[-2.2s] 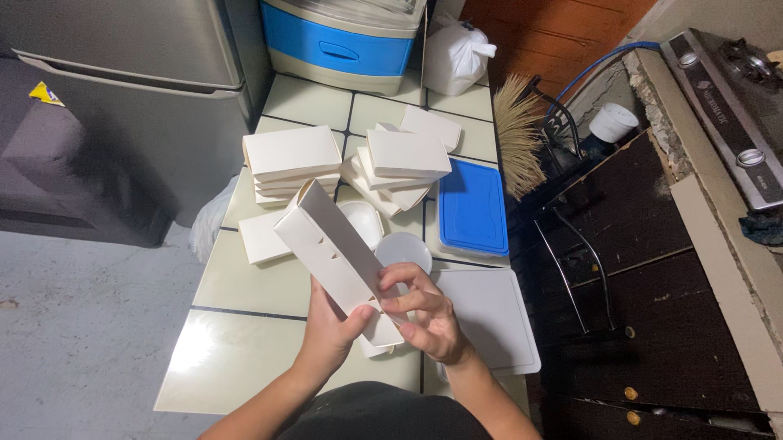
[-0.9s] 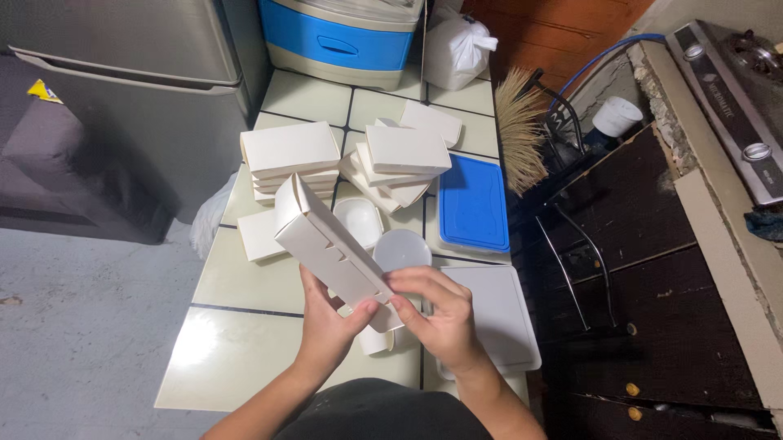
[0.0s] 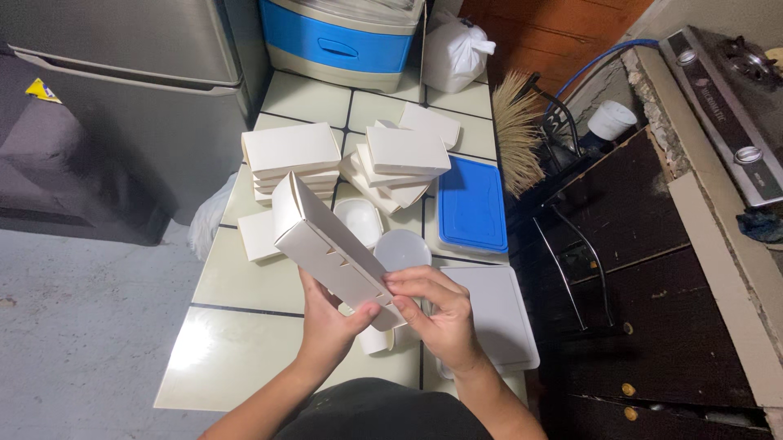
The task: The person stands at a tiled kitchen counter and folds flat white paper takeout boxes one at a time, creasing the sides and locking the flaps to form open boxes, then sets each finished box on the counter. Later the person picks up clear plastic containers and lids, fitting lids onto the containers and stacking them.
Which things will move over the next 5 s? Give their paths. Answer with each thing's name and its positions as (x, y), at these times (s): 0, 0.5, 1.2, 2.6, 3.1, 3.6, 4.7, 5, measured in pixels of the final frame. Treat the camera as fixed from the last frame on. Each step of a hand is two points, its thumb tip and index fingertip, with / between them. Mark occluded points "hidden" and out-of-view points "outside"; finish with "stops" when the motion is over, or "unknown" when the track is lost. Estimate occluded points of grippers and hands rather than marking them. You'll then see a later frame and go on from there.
white paper takeout box: (335, 252) (335, 250) (341, 262) (346, 323) (340, 321) (336, 320) (370, 262) (396, 258)
left hand: (381, 304)/(327, 247) (374, 296)/(327, 245) (310, 253)/(278, 198) (326, 353)/(280, 321) (320, 352)/(273, 322) (314, 343)/(269, 321) (345, 306)/(327, 269) (378, 316)/(366, 268)
right hand: (392, 300)/(391, 288) (385, 294)/(390, 273) (378, 310)/(386, 268) (417, 340)/(377, 308) (402, 317)/(383, 294) (402, 315)/(392, 298) (409, 247)/(428, 194) (407, 242)/(431, 184)

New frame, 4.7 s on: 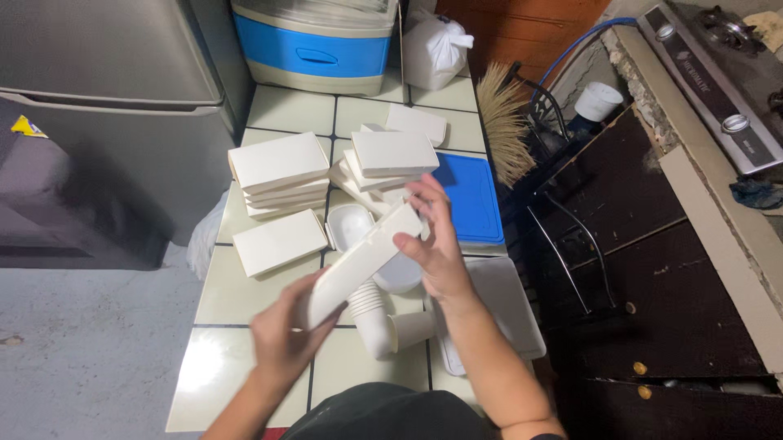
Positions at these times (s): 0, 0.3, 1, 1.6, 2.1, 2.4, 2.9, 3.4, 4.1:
white paper takeout box: (361, 264) (385, 258) (378, 279) (382, 280) (384, 283) (382, 282) (388, 279) (388, 273) (374, 240)
left hand: (340, 310)/(319, 275) (373, 316)/(356, 271) (362, 266)/(361, 275) (362, 269)/(361, 269) (369, 282)/(357, 224) (369, 279)/(359, 231) (384, 281)/(373, 247) (392, 298)/(383, 239) (343, 276)/(328, 227)
right hand: (397, 246)/(412, 193) (393, 242)/(414, 182) (376, 269)/(383, 204) (383, 270)/(385, 202) (392, 273)/(388, 206) (392, 269)/(389, 206) (403, 264)/(403, 208) (406, 277)/(410, 217) (424, 251)/(439, 202)

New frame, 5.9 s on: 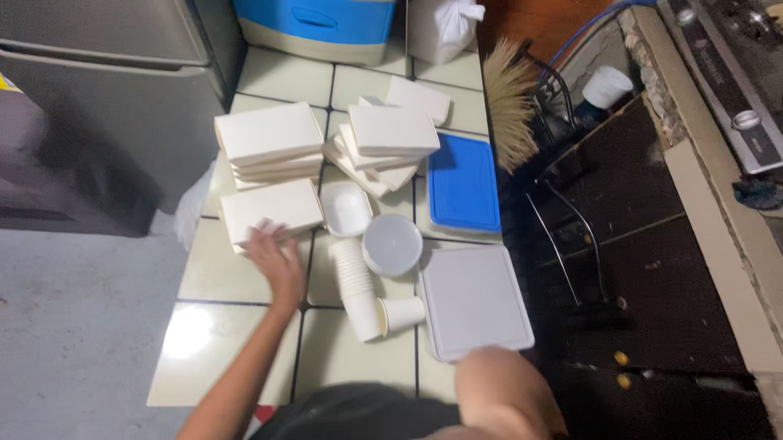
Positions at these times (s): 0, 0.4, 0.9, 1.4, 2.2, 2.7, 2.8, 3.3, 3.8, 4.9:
white paper takeout box: (272, 210) (283, 224) stops
stack of white paper cups: (356, 290) (372, 308) (380, 309) (401, 317) (370, 334) (365, 328) (369, 330) (385, 340) stops
round translucent plastic lid: (393, 243) (393, 243) (393, 243) (393, 243) (393, 243) (393, 243) (393, 243) (393, 243) (397, 249) (495, 298)
left hand: (292, 245)/(279, 231) (357, 274)/(336, 254) (379, 298)/(335, 264) (391, 305)/(362, 258) (365, 295)/(344, 258) (367, 312)/(354, 287) (371, 315)/(358, 291) (370, 286)/(348, 259) (377, 247)/(357, 237) (368, 256)/(355, 253)
right hand: outside (474, 340)/(464, 329) (383, 298)/(393, 241) (380, 284)/(385, 230) (492, 291)/(509, 280) (522, 317)/(524, 323) (522, 318)/(523, 320) (426, 275)/(432, 258) (399, 244)/(417, 226) (403, 256)/(413, 234)

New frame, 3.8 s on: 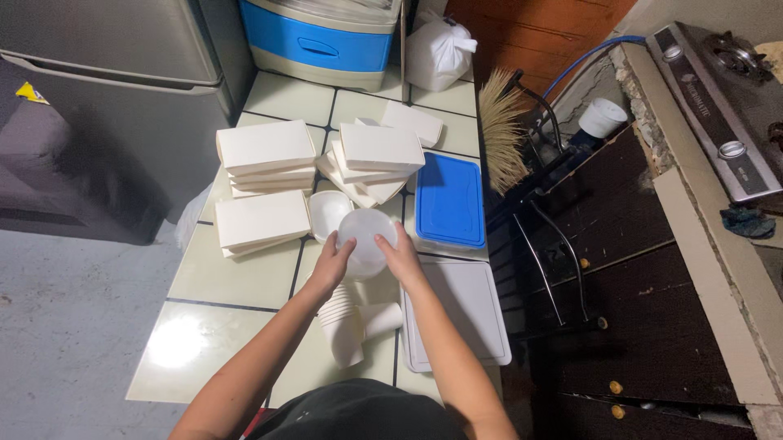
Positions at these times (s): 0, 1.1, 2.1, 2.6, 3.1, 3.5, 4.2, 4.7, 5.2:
round translucent plastic lid: (367, 236) (449, 270) stops
clear round plastic container: (367, 248) (364, 253) (417, 237) (429, 256) (379, 240) (358, 237) (350, 232) (366, 242) (366, 247)
left hand: (353, 237)/(336, 229) (347, 247)/(335, 245) (396, 241)/(387, 235) (424, 266)/(408, 225) (397, 269)/(365, 224) (357, 252)/(347, 218) (366, 251)/(335, 218) (376, 280)/(352, 222) (365, 284)/(355, 224)
right hand: (376, 234)/(396, 218) (380, 247)/(392, 227) (435, 238)/(444, 220) (452, 248)/(451, 230) (407, 239)/(405, 228) (364, 261)/(370, 220) (375, 236)/(377, 222) (381, 247)/(376, 202) (393, 257)/(383, 207)

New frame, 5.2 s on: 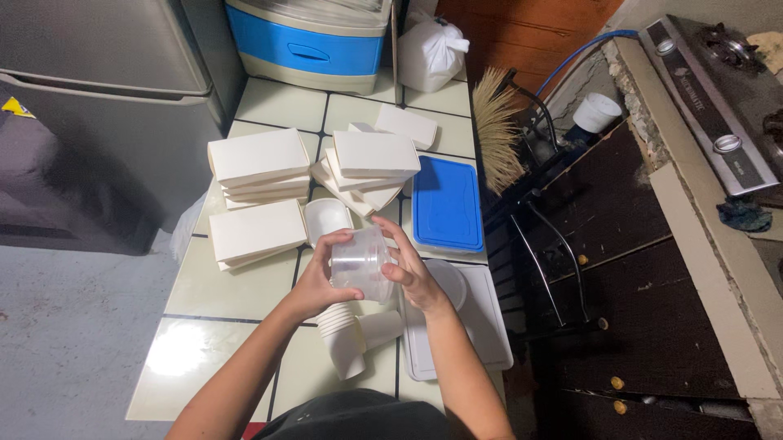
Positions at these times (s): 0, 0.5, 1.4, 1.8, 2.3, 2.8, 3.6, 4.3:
clear round plastic container: (362, 264) (375, 270) (370, 271) (343, 240) (345, 247) (341, 247) (345, 249) (350, 251)
left hand: (363, 299)/(351, 239) (377, 316)/(371, 260) (373, 307)/(356, 243) (358, 269)/(318, 222) (322, 242)/(330, 225) (361, 269)/(312, 234) (336, 261)/(324, 229) (317, 249)/(344, 231)
right hand: (390, 273)/(378, 221) (396, 255)/(373, 225) (382, 270)/(366, 226) (370, 251)/(373, 218) (374, 256)/(363, 231) (381, 247)/(366, 232) (383, 249)/(371, 238) (370, 267)/(367, 240)

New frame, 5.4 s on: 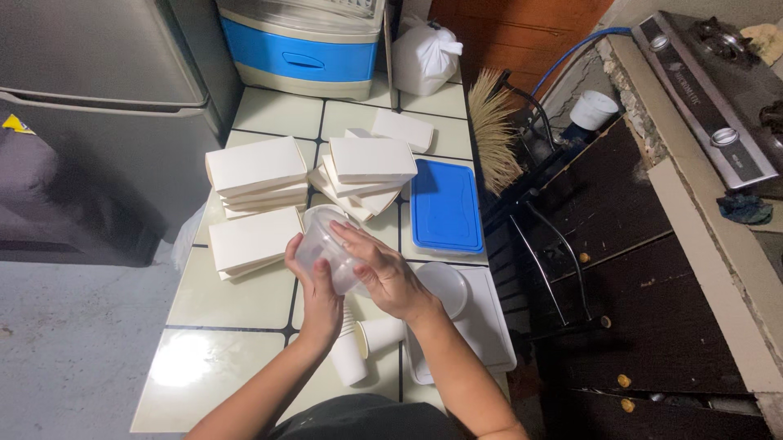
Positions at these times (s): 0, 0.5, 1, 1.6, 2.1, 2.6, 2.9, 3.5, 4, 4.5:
clear round plastic container: (333, 251) (348, 258) (340, 262) (346, 252) (340, 254) (338, 255) (348, 254) (341, 262) (352, 258) (350, 263)
left hand: (314, 263)/(300, 238) (321, 247)/(354, 242) (337, 269)/(312, 247) (315, 244)/(341, 234) (338, 261)/(311, 241) (366, 279)/(310, 240) (369, 291)/(332, 245) (318, 234)/(354, 243) (354, 287)/(321, 239) (324, 251)/(327, 231)
right hand: (350, 266)/(343, 245) (375, 247)/(355, 234) (360, 247)/(350, 242) (373, 237)/(366, 233) (366, 232)/(356, 231) (364, 248)/(354, 234) (371, 261)/(347, 216) (344, 292)/(335, 233) (371, 250)/(350, 216) (363, 274)/(345, 219)

